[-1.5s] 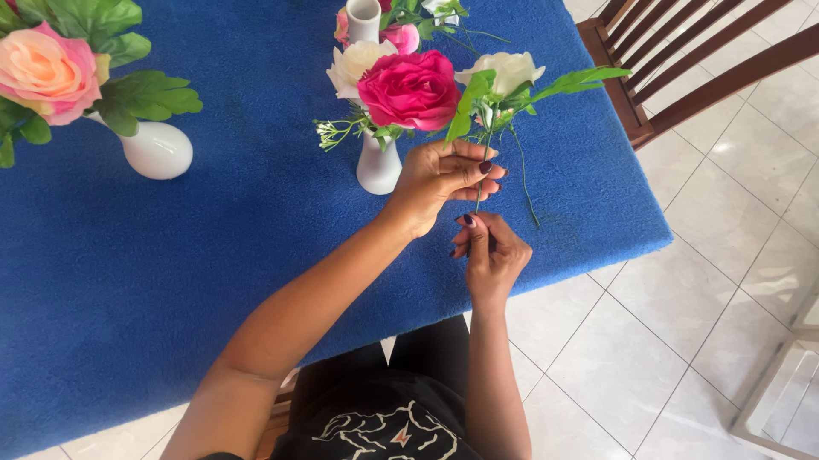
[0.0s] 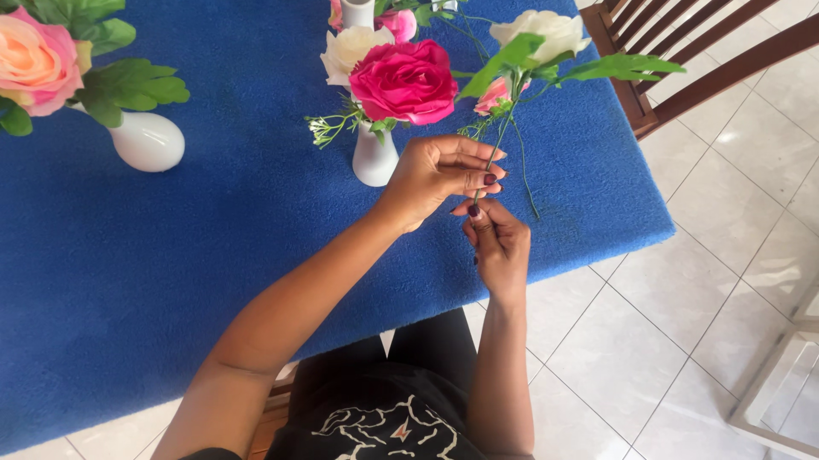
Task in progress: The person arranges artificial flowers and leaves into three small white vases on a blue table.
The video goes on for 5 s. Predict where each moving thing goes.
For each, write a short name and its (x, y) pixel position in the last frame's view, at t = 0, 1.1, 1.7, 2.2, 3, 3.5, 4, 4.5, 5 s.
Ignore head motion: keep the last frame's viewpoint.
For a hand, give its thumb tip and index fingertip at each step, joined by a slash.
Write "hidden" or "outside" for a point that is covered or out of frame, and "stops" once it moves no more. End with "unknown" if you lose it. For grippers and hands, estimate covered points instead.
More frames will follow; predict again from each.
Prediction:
white rose with large green leaves: (535, 45) (548, 20) (475, 59) (507, 28) (608, 128) outside outside outside (405, 73)
left hand: (488, 176)/(498, 154) (495, 163)/(504, 145) (477, 165)/(483, 155) (489, 146)/(499, 134) (506, 184)/(505, 178) (467, 168)/(482, 136) (354, 93)/(347, 3) (360, 92)/(353, 4) (343, 95)/outside
right hand: (476, 205)/(459, 210) (474, 210)/(471, 189) (473, 206)/(461, 201) (471, 210)/(466, 194) (547, 194)/(568, 152) (778, 61)/outside (456, 33)/outside (461, 26)/outside (376, 117)/(451, 67)

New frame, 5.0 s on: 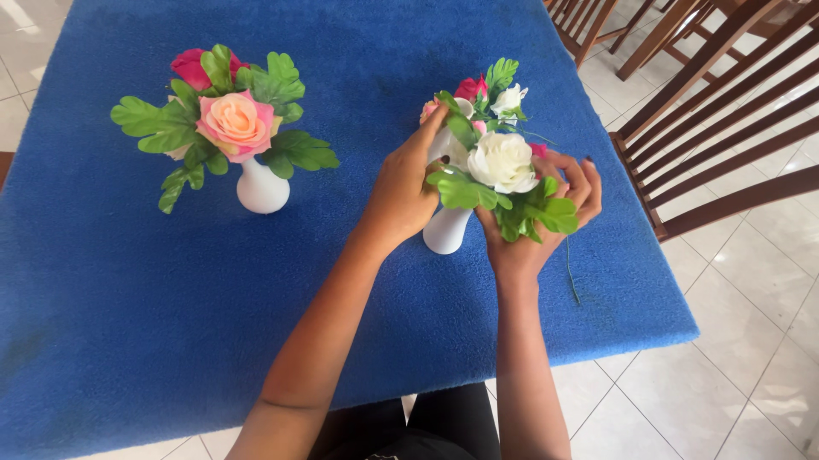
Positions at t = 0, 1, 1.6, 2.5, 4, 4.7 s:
white rose with large green leaves: (503, 166) (474, 191) (398, 87) (333, 72) stops
slim white vase: (447, 227) (470, 242) (375, 162) (345, 133) stops
slim white vase: (450, 134) (450, 134) (450, 134) (450, 134) (455, 210) (467, 191)
peach-pink rose with sprig: (556, 188) (556, 188) (556, 188) (556, 188) (546, 193) (578, 48)
left hand: (434, 171)/(442, 98) (381, 211)/(368, 167) (349, 200)/(320, 172) (373, 205)/(344, 173) (451, 225)/(444, 182) (458, 228)/(454, 186)
right hand: (463, 191)/(531, 163) (445, 247)/(470, 213) (372, 155)/(386, 127) (410, 155)/(411, 143) (551, 243)/(559, 241) (524, 126)/(527, 129)

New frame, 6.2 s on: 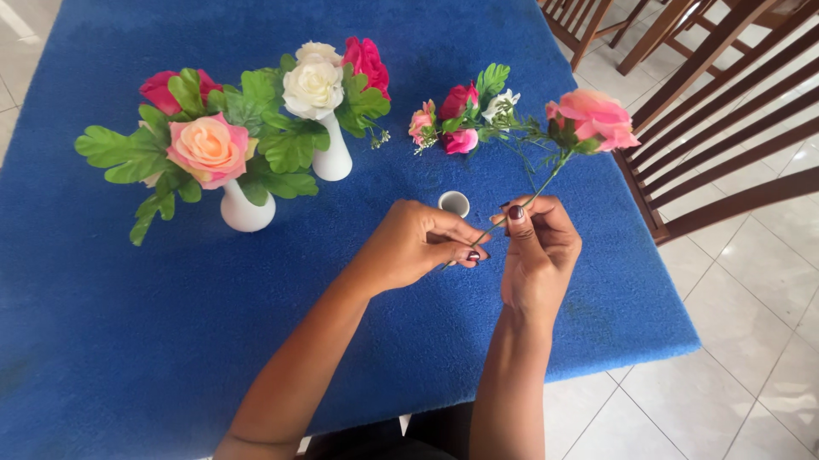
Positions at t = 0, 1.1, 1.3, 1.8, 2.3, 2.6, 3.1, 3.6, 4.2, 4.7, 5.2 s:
peach-pink rose with sprig: (591, 121) (651, 176) (646, 172) (620, 152) (597, 183) (588, 184) (563, 186) (561, 188) (692, 132) (531, 149) (633, 156)
left hand: (470, 250)/(482, 238) (494, 250)/(498, 244) (493, 250)/(506, 239) (496, 251)/(509, 252) (479, 260)/(492, 241) (494, 242)/(510, 236) (488, 246)/(506, 240) (475, 256)/(499, 246) (434, 185)/(444, 155) (424, 170)/(411, 115) (439, 178)/(438, 131)
right hand: (516, 209)/(519, 208) (546, 207)/(544, 195) (544, 208)/(540, 200) (542, 207)/(538, 201) (556, 209)/(559, 197) (543, 214)/(542, 212) (530, 214)/(528, 211) (525, 216)/(527, 213) (613, 149)/(615, 146) (496, 162)/(507, 147) (566, 167)/(584, 146)

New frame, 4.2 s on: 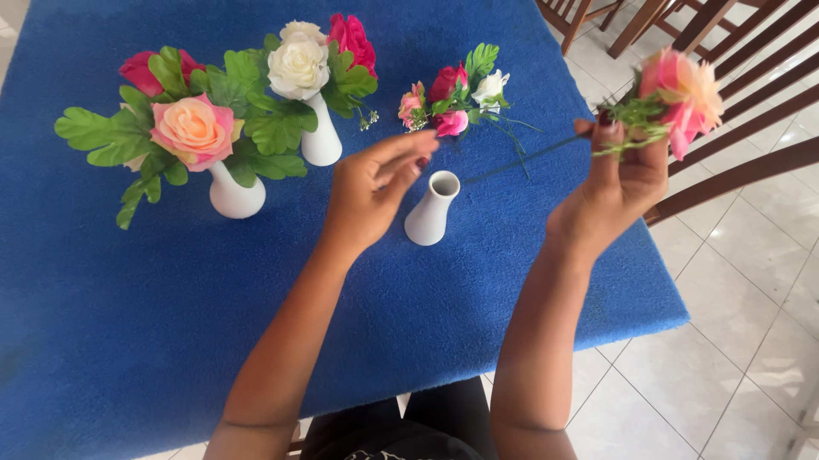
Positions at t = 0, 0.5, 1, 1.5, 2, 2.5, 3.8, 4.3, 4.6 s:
peach-pink rose with sprig: (678, 96) (514, 123) (616, 124) (445, 134) (457, 140) stops
magenta rose with large green leaves: (448, 84) (448, 84) (448, 84) (448, 84) (448, 84) (448, 84) (508, 137) (623, 122) (640, 134)
small white rose: (490, 89) (490, 89) (490, 89) (490, 89) (490, 89) (490, 89) (541, 179) stops
left hand: (422, 164)/(431, 133) (411, 148)/(395, 92) (426, 157)/(425, 109) (423, 158)/(415, 101) (513, 243)/(547, 217) (486, 259)/(490, 218) (485, 248)/(486, 207) (500, 239)/(512, 239) (501, 241)/(509, 238)
right hand: (601, 123)/(603, 120) (485, 141)/(496, 126) (555, 143)/(573, 121) (447, 178)/(456, 158) (519, 168)/(527, 150) (513, 158)/(530, 144) (511, 214)/(516, 216) (537, 215)/(531, 217) (533, 217)/(532, 211)

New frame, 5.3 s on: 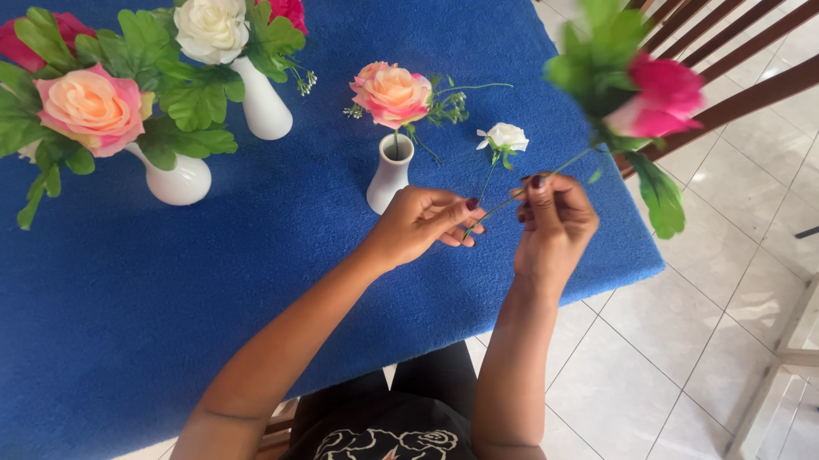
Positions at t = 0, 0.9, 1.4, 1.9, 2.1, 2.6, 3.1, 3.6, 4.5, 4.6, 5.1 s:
magenta rose with large green leaves: (659, 98) (668, 106) (603, 116) (461, 132) (473, 136) (458, 142) (490, 131) (474, 133) (435, 100) (426, 103) (438, 90)
left hand: (468, 209)/(480, 213) (471, 236)/(486, 224) (455, 220)/(466, 180) (440, 180)/(439, 147) (431, 174)/(437, 159) (449, 196)/(440, 167) (458, 204)/(454, 171) (451, 192)/(454, 180) (446, 188)/(451, 184) (446, 192)/(446, 186) (445, 186)/(439, 181)
right hand: (535, 181)/(533, 182) (552, 186)/(548, 189) (513, 194)/(514, 196) (453, 207)/(454, 205) (451, 213)/(451, 211) (446, 218)/(447, 214) (453, 217)/(460, 214) (455, 218)/(458, 214) (454, 228)/(453, 218) (444, 225)/(446, 216) (436, 229)/(426, 228)

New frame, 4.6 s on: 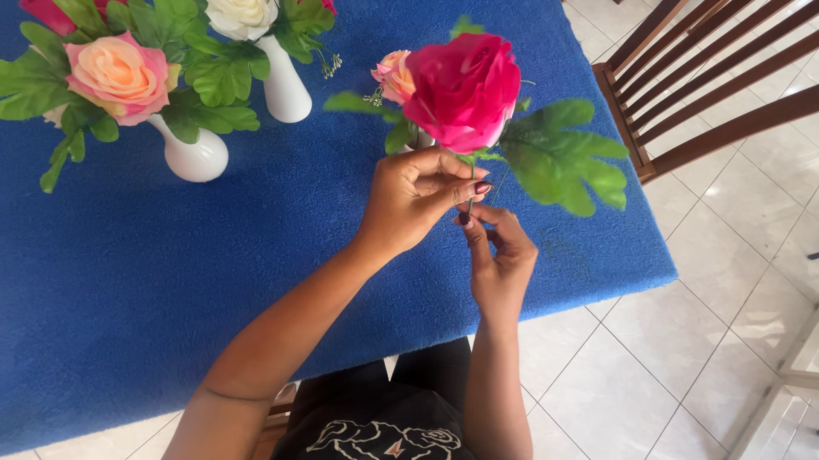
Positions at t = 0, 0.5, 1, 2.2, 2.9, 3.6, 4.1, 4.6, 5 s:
magenta rose with large green leaves: (463, 92) (477, 80) (472, 72) (437, 50) outside (509, 76) (480, 120) (464, 127) (464, 127)
left hand: (470, 185)/(470, 179) (469, 179)/(464, 175) (463, 179)/(456, 172) (430, 137)/(423, 115) (410, 124)/(418, 110) (423, 140)/(425, 95) (421, 141)/(420, 91) (374, 121)/(397, 84) (532, 260)/(548, 252)
right hand: (464, 219)/(466, 210) (456, 222)/(445, 220) (462, 220)/(453, 216) (477, 157)/(493, 120) (546, 79)/(631, 46) (474, 114)/(532, 81) (455, 144)/(497, 110) (496, 176)/(514, 146) (498, 199)/(510, 205)

